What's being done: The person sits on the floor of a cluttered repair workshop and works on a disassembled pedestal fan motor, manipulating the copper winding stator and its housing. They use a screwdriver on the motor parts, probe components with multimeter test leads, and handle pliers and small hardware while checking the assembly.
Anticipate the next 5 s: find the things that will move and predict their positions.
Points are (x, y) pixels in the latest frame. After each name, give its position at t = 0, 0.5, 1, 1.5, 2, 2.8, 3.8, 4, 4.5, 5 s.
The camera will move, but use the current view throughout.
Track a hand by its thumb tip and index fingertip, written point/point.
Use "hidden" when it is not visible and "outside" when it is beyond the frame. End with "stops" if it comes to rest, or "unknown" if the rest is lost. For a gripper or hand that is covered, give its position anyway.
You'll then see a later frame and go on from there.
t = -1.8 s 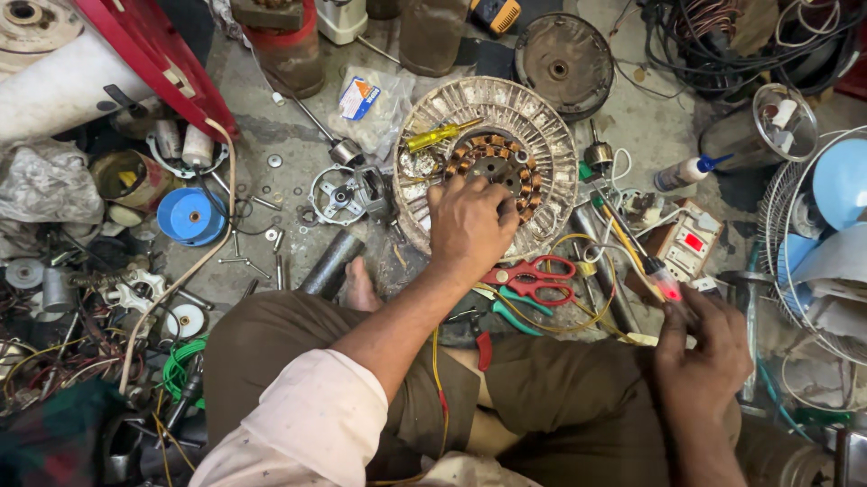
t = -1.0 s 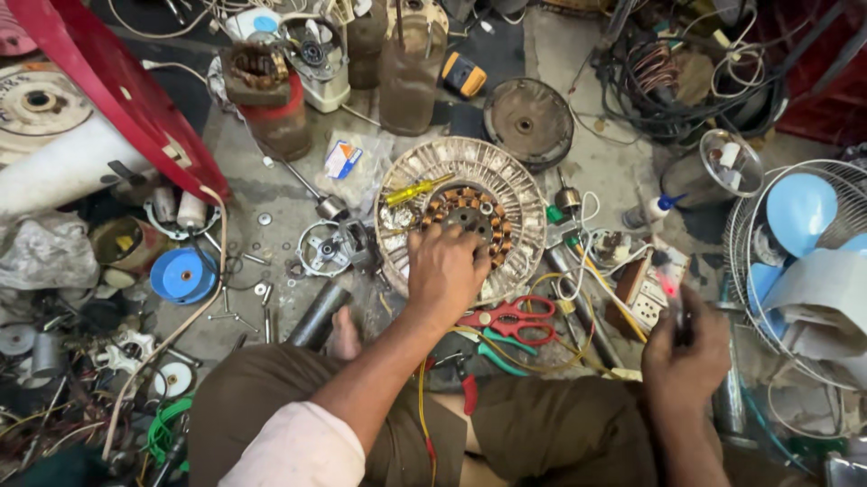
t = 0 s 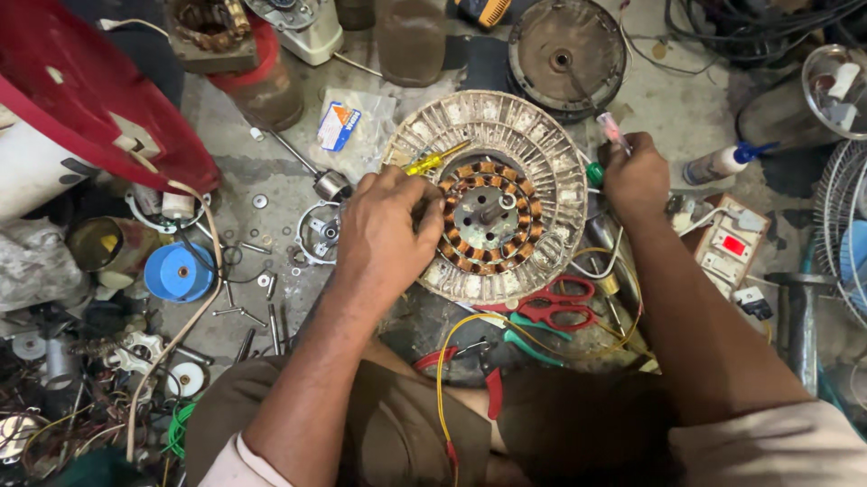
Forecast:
left hand: (437, 208)/(434, 196) (484, 277)/(499, 256) (490, 285)/(502, 263) (496, 285)/(500, 260) (443, 224)/(452, 206) (404, 175)/(411, 156) (451, 278)/(487, 222) (453, 276)/(487, 221) (359, 185)/(344, 150) (387, 187)/(381, 174)
right hand: (610, 129)/(622, 129) (596, 153)/(618, 141) (590, 156)/(617, 135) (588, 157)/(617, 134) (591, 154)/(619, 131) (572, 322)/(584, 292) (522, 321)/(519, 292) stops

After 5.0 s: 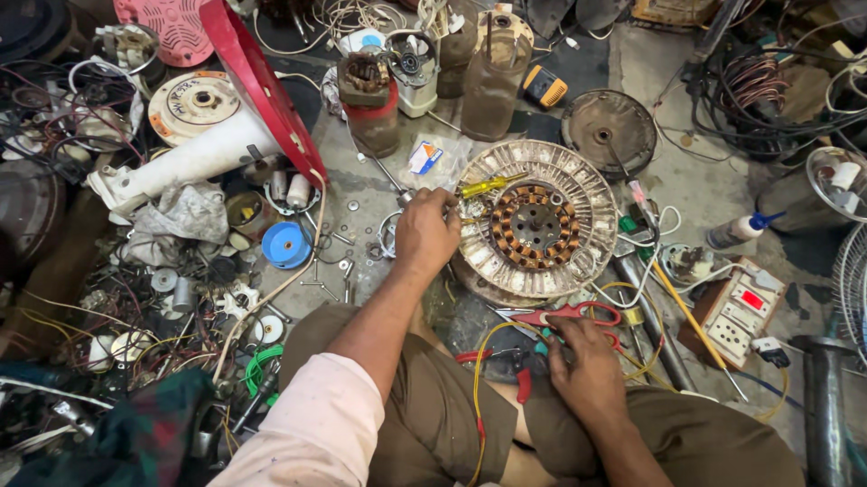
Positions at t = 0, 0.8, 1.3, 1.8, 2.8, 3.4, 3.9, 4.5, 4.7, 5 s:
left hand: (458, 208)/(455, 198) (456, 161)/(449, 169) (454, 185)/(459, 173) (473, 227)/(474, 220) (479, 252)/(489, 242) (490, 257)/(499, 249) (487, 251)/(489, 244) (463, 188)/(472, 177) (474, 202)/(476, 172) (541, 304)/(546, 271)
right hand: (553, 340)/(550, 319) (552, 343)/(552, 319) (553, 347)/(553, 319) (553, 350)/(552, 322) (551, 348)/(549, 320) (544, 299)/(557, 285) (555, 272)/(563, 271) (649, 326)/(651, 327) (638, 325)/(641, 327) (596, 318)/(603, 315)

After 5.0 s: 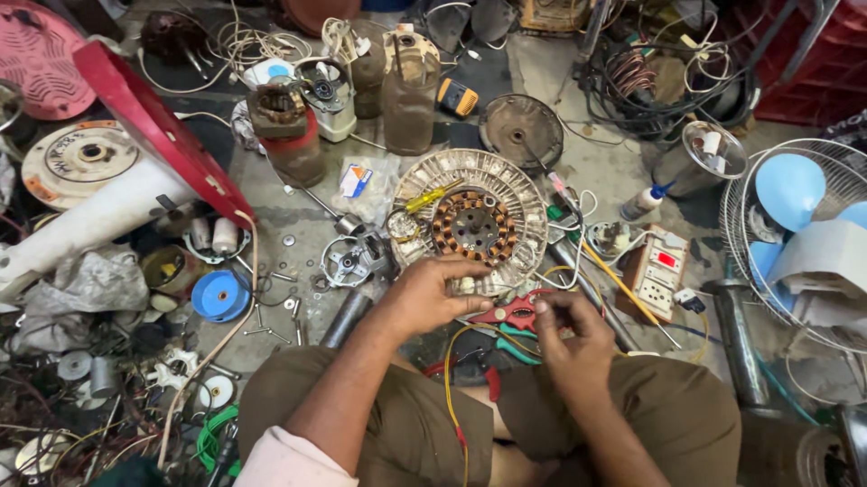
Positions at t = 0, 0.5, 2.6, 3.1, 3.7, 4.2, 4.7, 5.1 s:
left hand: (488, 302)/(487, 271) (473, 300)/(471, 291) (409, 205)/(405, 198) (341, 34)/(329, 46) (357, 121)/(354, 122) (411, 221)/(407, 211) (404, 235)/(398, 227) (427, 256)/(422, 246)
right hand: (540, 305)/(545, 301) (533, 310)/(528, 315) unknown

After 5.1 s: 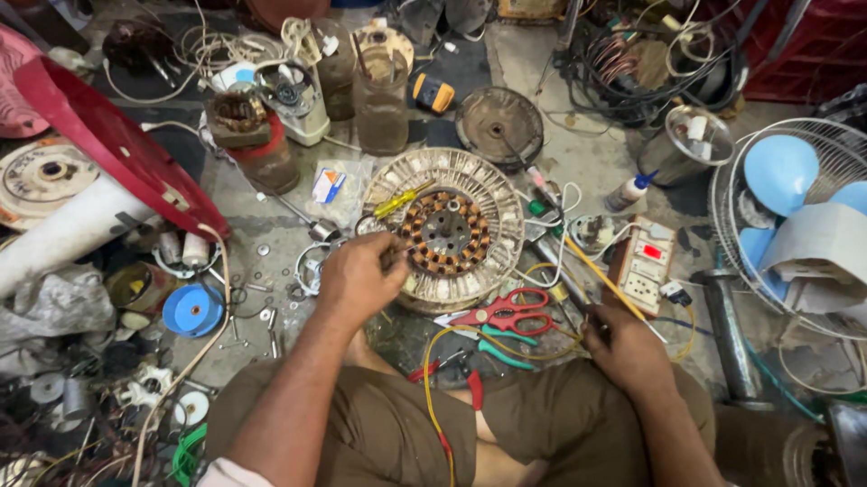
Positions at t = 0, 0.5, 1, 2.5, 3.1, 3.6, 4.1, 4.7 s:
left hand: (404, 259)/(398, 250) (414, 265)/(407, 255) (407, 249)/(399, 245) (412, 249)/(404, 244) (407, 264)/(399, 255) (381, 247)/(374, 242) (380, 246)/(376, 240) (385, 251)/(380, 245)
right hand: (587, 329)/(595, 311) (589, 329)/(593, 307) (590, 326)/(593, 308) (704, 315)/(704, 297) (612, 331)/(625, 303) (613, 332)/(618, 306) stops

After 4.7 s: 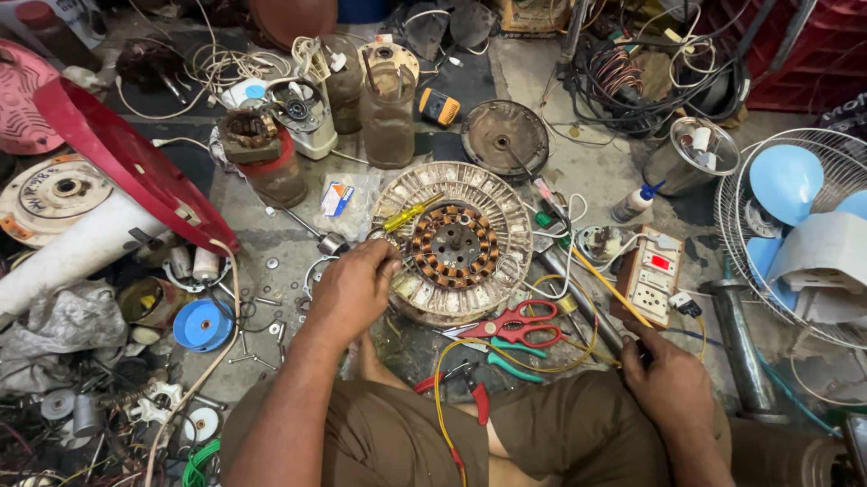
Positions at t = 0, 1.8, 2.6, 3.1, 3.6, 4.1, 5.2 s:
soldering iron with red indicator light: (542, 188) (542, 188) (542, 188) (542, 192) (583, 181) (642, 340) (562, 360)
left hand: (394, 264)/(389, 258) (404, 264)/(396, 255) (422, 279)/(420, 269) (421, 284)/(416, 280) (425, 269)/(420, 265) stops
right hand: (625, 343)/(630, 322) outside (707, 303)/(718, 288) (533, 210)/(547, 185) (580, 190)/(591, 177) (643, 360)/(653, 342) (575, 377)/(585, 352)

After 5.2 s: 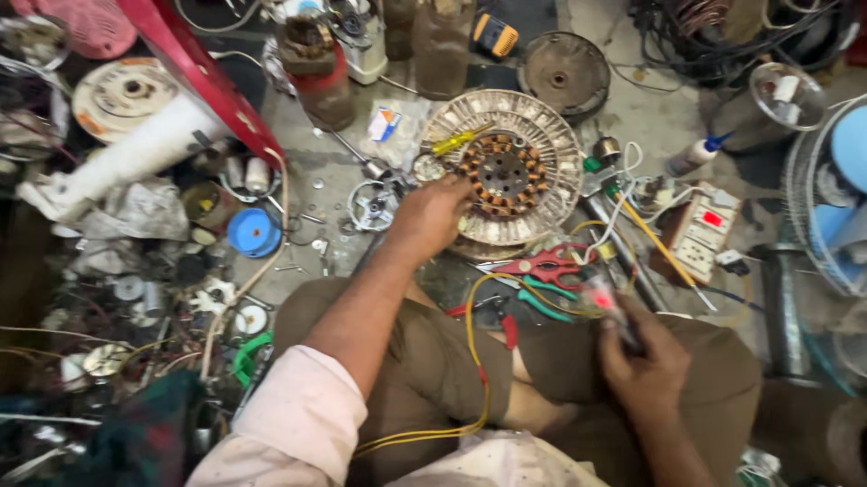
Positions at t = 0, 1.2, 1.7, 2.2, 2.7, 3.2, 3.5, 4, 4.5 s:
soldering iron with red indicator light: (601, 298) (572, 299) (586, 297) (572, 292) (565, 299) stops
right hand: (610, 319)/(624, 296) (578, 323)/(588, 299) (590, 327)/(603, 297) (581, 322)/(589, 294) (577, 333)/(583, 302) (576, 330)/(586, 296) (578, 332)/(588, 301) stops

